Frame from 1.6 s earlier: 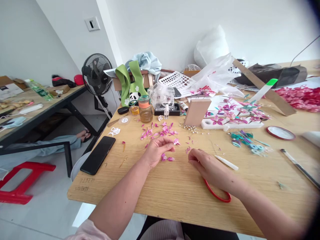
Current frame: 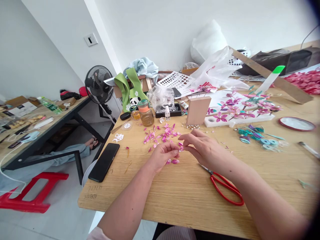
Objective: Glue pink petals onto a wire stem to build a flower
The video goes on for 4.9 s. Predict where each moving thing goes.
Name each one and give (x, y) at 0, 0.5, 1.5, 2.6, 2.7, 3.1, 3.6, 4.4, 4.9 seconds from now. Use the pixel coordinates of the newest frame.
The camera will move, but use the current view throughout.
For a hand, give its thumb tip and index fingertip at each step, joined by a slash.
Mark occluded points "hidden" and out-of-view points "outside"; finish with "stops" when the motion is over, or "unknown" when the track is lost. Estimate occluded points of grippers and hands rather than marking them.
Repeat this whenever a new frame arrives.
right hand: (187, 144)/(180, 144) (186, 144)/(180, 144) (185, 145)/(181, 146) (183, 139)/(184, 147) (183, 140)/(185, 148) (182, 140)/(186, 150) (180, 144)/(184, 152) stops

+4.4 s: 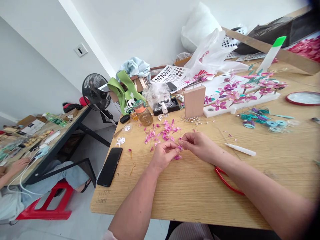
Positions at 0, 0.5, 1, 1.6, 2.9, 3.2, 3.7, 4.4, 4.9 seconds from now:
right hand: (178, 141)/(185, 149) (178, 141)/(185, 148) (179, 142)/(183, 149) (179, 142)/(185, 149) (180, 134)/(184, 145) (178, 140)/(185, 147) stops

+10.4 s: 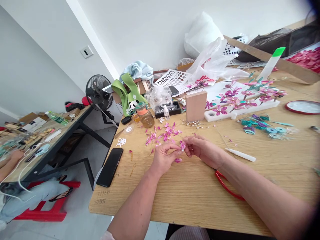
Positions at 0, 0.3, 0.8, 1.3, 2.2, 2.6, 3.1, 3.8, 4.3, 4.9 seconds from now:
pink flower on wire stem: (182, 146) (183, 147) (182, 146) (182, 145) (171, 141) (171, 140) (178, 143) (180, 146) (178, 147) (178, 147)
left hand: (183, 152)/(182, 151) (183, 151)/(182, 151) (183, 151)/(182, 151) (182, 151)/(182, 151) (173, 144)/(171, 143) (173, 143)/(172, 142) (179, 148)/(179, 148) (177, 149)/(179, 147) (178, 150)/(177, 149) (179, 151)/(176, 151)
right hand: (183, 139)/(186, 148) (181, 142)/(186, 149) (184, 134)/(187, 148) (184, 136)/(184, 147) (174, 149)/(175, 155) (176, 144)/(176, 153) (182, 136)/(182, 146) (180, 142)/(181, 147) (177, 143)/(180, 150) (176, 144)/(179, 150)

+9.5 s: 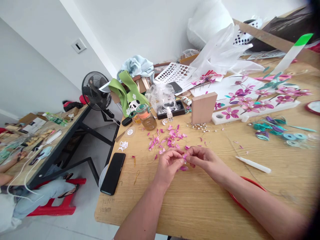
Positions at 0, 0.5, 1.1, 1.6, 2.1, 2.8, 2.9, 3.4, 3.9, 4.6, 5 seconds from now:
small pink petal: hidden hidden hidden hidden hidden (214, 169) (214, 169) (214, 169) (203, 164) (185, 156) (186, 155)
right hand: (184, 157)/(187, 161) (187, 154)/(188, 158) (187, 150)/(190, 157) (185, 151)/(190, 159) (186, 148)/(189, 159) (224, 122)/(219, 133) (212, 127)/(212, 133) (216, 154)/(216, 158) (218, 167)/(218, 169) (189, 152)/(187, 147) (188, 152)/(186, 147)

